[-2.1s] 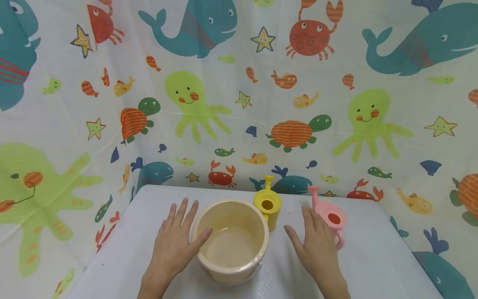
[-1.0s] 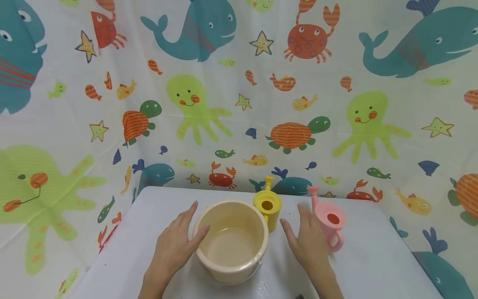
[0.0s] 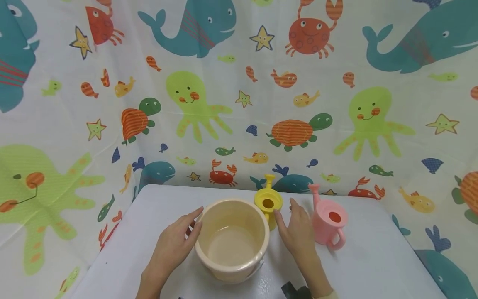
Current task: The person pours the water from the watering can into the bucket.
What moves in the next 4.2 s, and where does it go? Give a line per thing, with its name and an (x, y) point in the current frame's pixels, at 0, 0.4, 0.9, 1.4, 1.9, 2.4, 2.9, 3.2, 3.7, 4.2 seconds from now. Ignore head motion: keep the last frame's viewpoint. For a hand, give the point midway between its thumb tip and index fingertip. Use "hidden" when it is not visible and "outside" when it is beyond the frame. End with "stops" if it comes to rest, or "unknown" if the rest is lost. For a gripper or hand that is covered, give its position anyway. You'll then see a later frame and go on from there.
right hand: (279, 207) (275, 208) (271, 212) (269, 214) (268, 215) (271, 216) (276, 217) (278, 219) stops

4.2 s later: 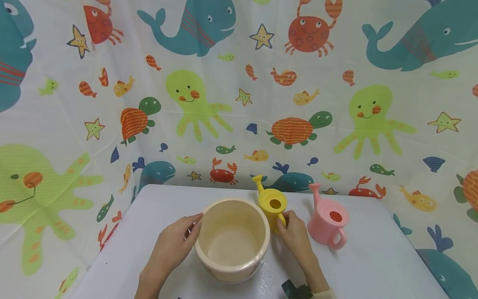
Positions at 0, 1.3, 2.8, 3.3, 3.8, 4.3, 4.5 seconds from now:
yellow watering can: (273, 207) (275, 207) (276, 209) (278, 210) (281, 208) (287, 204) (288, 203)
right hand: (277, 221) (282, 217) (285, 214) (288, 214) (293, 211) (301, 207) (303, 206)

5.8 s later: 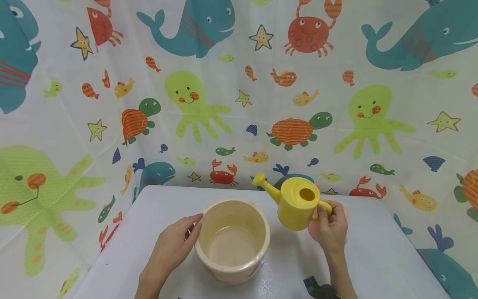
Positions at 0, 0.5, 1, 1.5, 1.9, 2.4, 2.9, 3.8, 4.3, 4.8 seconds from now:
yellow watering can: (298, 203) (300, 205) (300, 209) (298, 213) (297, 216) (296, 218) (295, 220) stops
right hand: (317, 203) (321, 204) (321, 205) (319, 209) (317, 210) (315, 212) (313, 213) stops

